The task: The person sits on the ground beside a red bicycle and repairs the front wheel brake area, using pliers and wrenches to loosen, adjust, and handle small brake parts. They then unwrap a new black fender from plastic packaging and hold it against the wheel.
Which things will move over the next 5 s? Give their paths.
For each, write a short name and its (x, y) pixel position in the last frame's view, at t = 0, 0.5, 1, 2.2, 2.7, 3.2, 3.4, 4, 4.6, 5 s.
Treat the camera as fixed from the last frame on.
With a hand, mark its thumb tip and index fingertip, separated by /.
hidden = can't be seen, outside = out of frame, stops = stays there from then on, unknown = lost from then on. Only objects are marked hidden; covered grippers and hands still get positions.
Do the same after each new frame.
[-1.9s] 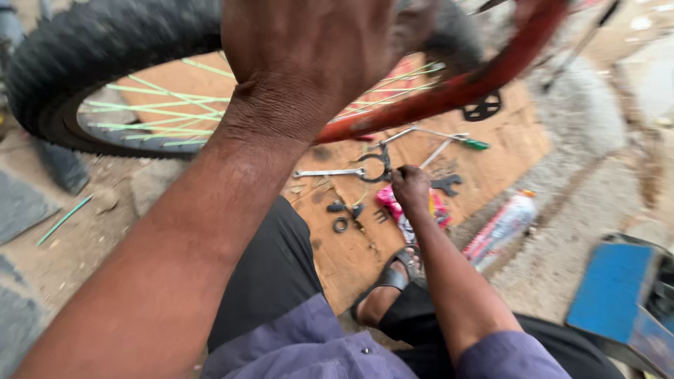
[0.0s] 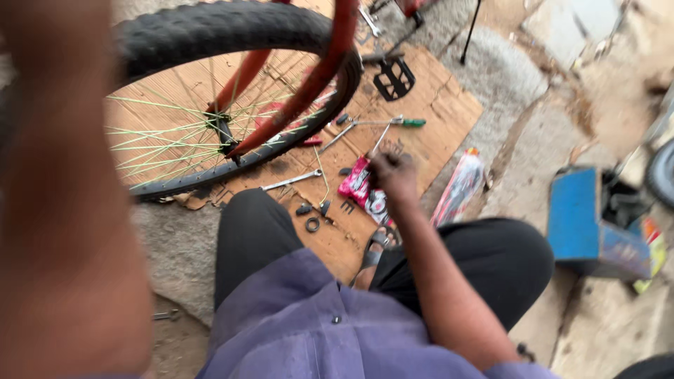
metal brake caliper: (388, 158) hidden hidden (309, 187) (298, 163) (303, 163) (305, 163) (303, 159) (307, 181) (309, 181)
right hand: (372, 154)/(370, 161) (340, 117)/(344, 116) (341, 104)/(350, 96) (346, 176)/(339, 166) (334, 162)/(332, 151) (338, 160)/(338, 141) (328, 169)/(327, 147) (313, 178)/(312, 155) (343, 174)/(335, 166) (334, 178)/(327, 167)

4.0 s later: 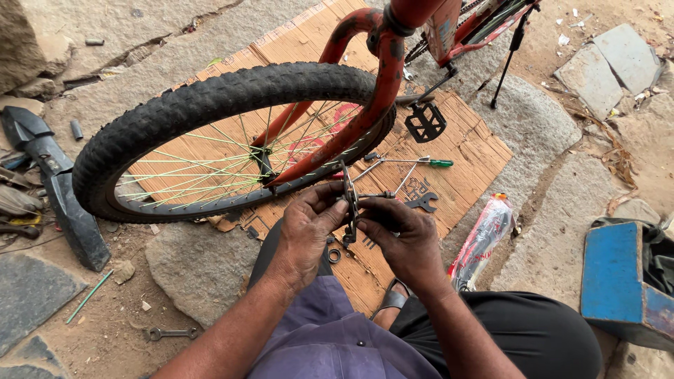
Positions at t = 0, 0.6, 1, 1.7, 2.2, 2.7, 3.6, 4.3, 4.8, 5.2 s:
metal brake caliper: (350, 205) (353, 228) (355, 228) (353, 224) (354, 256) (349, 254) (364, 219) (362, 197) (350, 187) (354, 185)
left hand: (344, 202)/(348, 186) (348, 227)/(363, 218) (350, 229)/(363, 217) (347, 240)/(360, 212) (343, 268)/(372, 229) (338, 258)/(368, 225) (358, 207)/(367, 173) (343, 197)/(337, 209) (334, 183)/(330, 165) (313, 181)/(329, 194)
right hand: (360, 225)/(360, 203) (390, 224)/(383, 216) (382, 228)/(375, 217) (374, 227)/(373, 213) (379, 272)/(369, 261) (370, 262)/(360, 254) (369, 226)/(366, 215) (386, 211)/(384, 201) (370, 212)/(376, 203) (368, 210)/(375, 201)

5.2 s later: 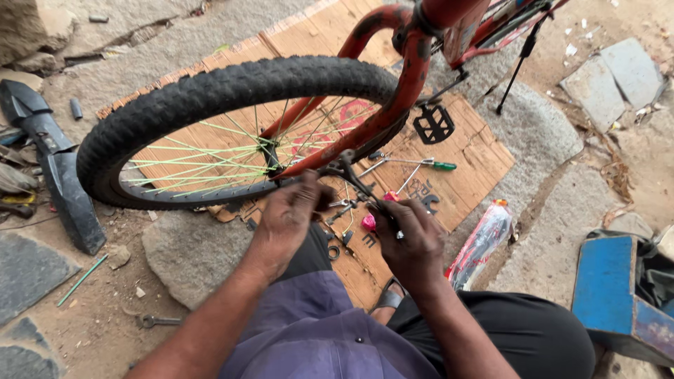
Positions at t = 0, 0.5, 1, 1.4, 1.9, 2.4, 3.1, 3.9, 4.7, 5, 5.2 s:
metal brake caliper: (361, 187) (332, 193) (331, 210) (312, 231) (297, 246) (210, 349) (300, 229) (311, 197) (320, 210) stops
red-handled pliers: (344, 175) (344, 175) (344, 175) (344, 175) (344, 175) (389, 189) (462, 211) (355, 246) (358, 258) stops
left hand: (321, 181)/(335, 193) (335, 205)/(340, 208) (331, 237)/(331, 231) (305, 248)/(306, 241) (288, 262)/(293, 261) (192, 364)/(210, 345) (287, 234)/(300, 232) (298, 212)/(306, 200) (307, 220)/(313, 209) (309, 219)/(314, 212) (311, 221)/(316, 215)
right hand: (374, 212)/(381, 205) (354, 229)/(359, 213) (338, 239)/(341, 235) (312, 253)/(311, 258) (311, 260)/(313, 269) (330, 178)/(331, 170) (449, 253)/(446, 245) (384, 283)/(381, 254) (380, 307)/(373, 261) (382, 296)/(382, 264) (380, 302)/(387, 269)

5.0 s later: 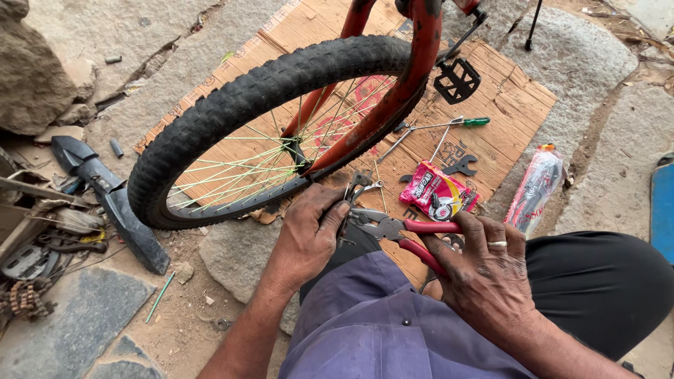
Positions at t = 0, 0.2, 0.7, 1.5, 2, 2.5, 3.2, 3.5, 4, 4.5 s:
metal brake caliper: (353, 195) (356, 196) (356, 199) (353, 212) (352, 222) (357, 225) (362, 221) stops
red-handled pliers: (402, 232) (403, 234) (403, 236) (410, 259) (407, 274) (402, 263) (396, 260) (395, 260) (399, 257) (394, 260)
left hand: (346, 203)/(349, 196) (348, 206)/(352, 198) (348, 208)/(349, 201) (359, 270)/(347, 179) (357, 277)/(347, 196) (364, 288)/(362, 195) (364, 285)/(371, 194) (364, 286)/(368, 192) (371, 277)/(371, 192) (365, 279)/(371, 192)
right hand: (433, 265)/(427, 234) (432, 271)/(433, 238) (432, 277)/(432, 244) (429, 316)/(430, 316) (459, 318)/(441, 356) (446, 314)/(402, 293) (450, 312)/(394, 299) (453, 309)/(393, 296) (426, 313)/(398, 302) (445, 304)/(398, 309)

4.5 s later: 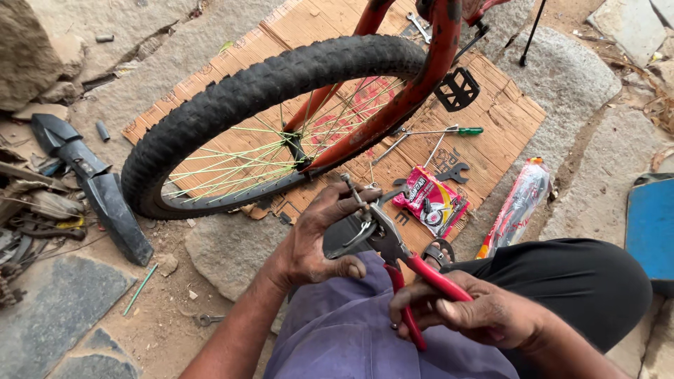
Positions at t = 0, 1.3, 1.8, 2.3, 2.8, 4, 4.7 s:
metal brake caliper: (364, 217) (347, 189) (351, 190) (352, 195) stops
red-handled pliers: (403, 261) (419, 238) (408, 221) (403, 241) (408, 224) (410, 228) (395, 256)
left hand: (365, 280)/(373, 193) (337, 240)/(349, 166) (351, 238)/(352, 169) (352, 244)/(358, 174) (350, 235)/(355, 171) (351, 236)/(355, 173) (344, 246)/(354, 177)
right hand: (445, 308)/(395, 311) (414, 296)/(406, 265) (432, 256)/(429, 219) (422, 284)/(423, 275) (426, 273)/(425, 232) (428, 278)/(433, 233) (414, 308)/(391, 300)

